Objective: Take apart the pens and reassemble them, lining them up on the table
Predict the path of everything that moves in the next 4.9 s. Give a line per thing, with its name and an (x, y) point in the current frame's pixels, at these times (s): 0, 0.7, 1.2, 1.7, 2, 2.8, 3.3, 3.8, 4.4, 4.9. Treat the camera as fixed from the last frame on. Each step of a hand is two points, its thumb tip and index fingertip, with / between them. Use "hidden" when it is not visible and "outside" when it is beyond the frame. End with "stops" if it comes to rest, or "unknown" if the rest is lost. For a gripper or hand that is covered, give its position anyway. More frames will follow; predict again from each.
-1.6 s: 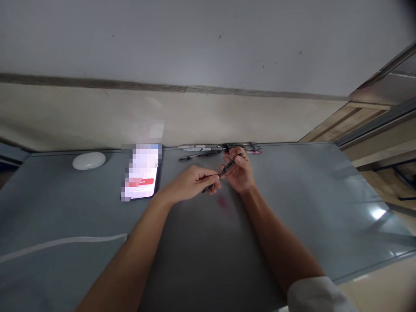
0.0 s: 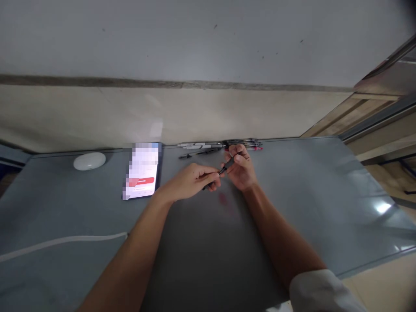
black pen: (221, 171) (220, 170) (219, 169) (219, 164) (220, 171) (219, 167) (202, 152) (217, 163) (234, 163) (232, 157)
left hand: (220, 175)/(218, 188) (219, 174)/(217, 186) (218, 172)/(216, 184) (219, 170)/(217, 175) (220, 174)/(219, 186) (218, 174)/(216, 179) (209, 158)/(207, 155) (212, 163)/(211, 165) (211, 174)/(213, 162) (213, 174)/(210, 157)
right hand: (234, 157)/(238, 153) (233, 156)/(237, 153) (234, 153)/(236, 151) (233, 149)/(236, 149) (235, 155)/(239, 152) (235, 153)/(237, 151) (223, 165)/(221, 161) (227, 168)/(224, 162) (258, 147)/(251, 149) (265, 149)/(252, 160)

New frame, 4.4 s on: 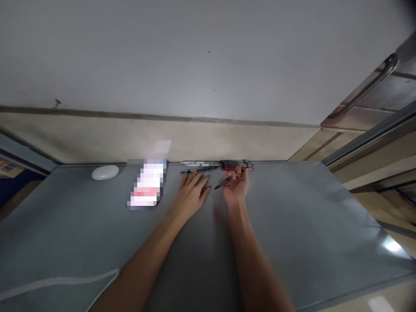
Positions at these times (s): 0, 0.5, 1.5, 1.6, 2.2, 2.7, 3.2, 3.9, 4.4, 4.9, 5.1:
right hand: (248, 167)/(242, 168) (254, 169)/(243, 177) (252, 171)/(246, 179) (251, 171)/(245, 179) (254, 170)/(244, 178) (249, 169)/(243, 178) (249, 169)/(243, 179) (253, 170)/(243, 180) (253, 172)/(241, 180) (246, 172)/(235, 181) (240, 167)/(234, 167)

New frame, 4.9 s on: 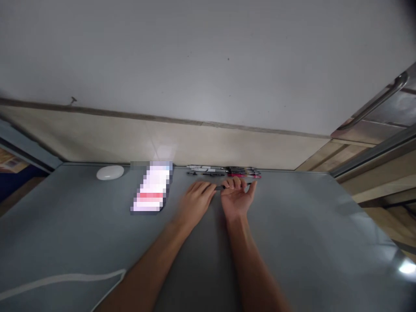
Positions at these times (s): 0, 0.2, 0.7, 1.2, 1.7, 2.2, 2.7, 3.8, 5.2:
black pen: (231, 185) (230, 184) (234, 187) (243, 179) (245, 176) (246, 179) (247, 182) (252, 183) (252, 183)
pen with clear barrel: (207, 173) (207, 173) (207, 173) (207, 173) (207, 173) (207, 173) (207, 173) (207, 173) (222, 194)
left hand: (214, 192)/(217, 188) (213, 191)/(215, 188) (215, 194)/(217, 189) (216, 195)/(214, 181) (217, 195)/(215, 183) (217, 195)/(215, 183) (216, 195)/(215, 183) (206, 186)/(210, 179) (224, 202)/(223, 207)
right hand: (256, 179)/(244, 188) (250, 174)/(243, 173) (224, 194)/(217, 189) (242, 182)/(235, 178) (245, 179)/(237, 176) (245, 180)/(237, 177) (244, 184)/(237, 180) (217, 200)/(213, 192) (235, 182)/(236, 178)

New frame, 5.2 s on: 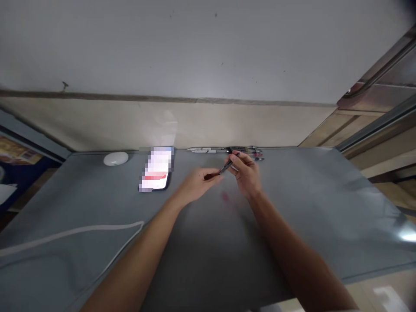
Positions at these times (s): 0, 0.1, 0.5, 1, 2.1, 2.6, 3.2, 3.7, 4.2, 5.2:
left hand: (223, 176)/(222, 182) (222, 173)/(223, 176) (218, 173)/(221, 173) (219, 174)/(221, 177) (220, 177)/(222, 181) (219, 179)/(219, 177) (218, 178)/(218, 175) (218, 178)/(220, 179) (218, 179)/(221, 182) (220, 180)/(220, 177)

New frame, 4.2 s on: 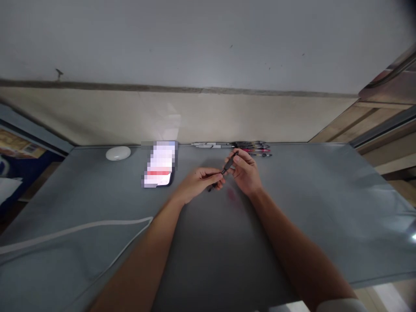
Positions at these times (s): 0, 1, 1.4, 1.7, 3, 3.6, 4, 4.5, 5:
pen with clear barrel: (222, 172) (223, 170) (223, 174) (223, 171) (219, 174) (211, 180) (206, 174) stops
dark pen grip section: hidden hidden hidden hidden hidden (231, 133) (220, 146) (218, 151) (222, 149)
black ink refill: hidden hidden hidden hidden hidden (217, 158) (209, 155) stops
left hand: (223, 176)/(227, 179) (226, 177)/(225, 174) (225, 176)/(226, 184) (226, 177)/(225, 174) (221, 176)/(227, 175) (215, 172)/(220, 168) (210, 166)/(212, 161) stops
right hand: (234, 158)/(235, 152) (237, 156)/(242, 154) (237, 157)/(239, 153) (236, 156)/(241, 154) (237, 152)/(239, 147) (235, 125)/(236, 122) (217, 149)/(213, 148) (220, 150)/(214, 152) (223, 152)/(216, 148)

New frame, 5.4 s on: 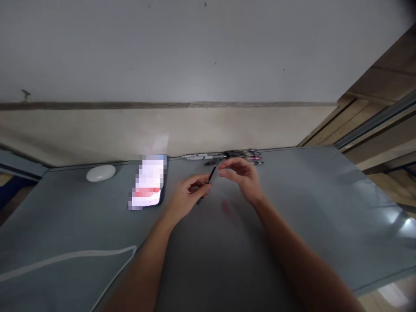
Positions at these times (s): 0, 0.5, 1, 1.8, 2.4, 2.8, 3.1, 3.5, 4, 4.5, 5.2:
pen with clear barrel: (205, 189) (209, 195) (209, 198) (205, 186) (203, 183) (203, 182) (203, 182) stops
black ink refill: (213, 172) (219, 178) (224, 178) (226, 184) (224, 182) (223, 180) stops
left hand: (212, 185)/(211, 177) (217, 191)/(218, 182) (217, 192)/(219, 185) (204, 181)/(204, 171) (205, 178)/(202, 168) (204, 178)/(201, 168) (203, 178)/(201, 168) (203, 177)/(200, 168) stops
right hand: (222, 173)/(224, 167) (223, 175)/(228, 168) (231, 168)/(239, 163) (229, 175)/(229, 168) (228, 174)/(227, 169) (227, 172)/(227, 167) (231, 167)/(231, 162) (230, 167)/(229, 162) (228, 170)/(228, 166) stops

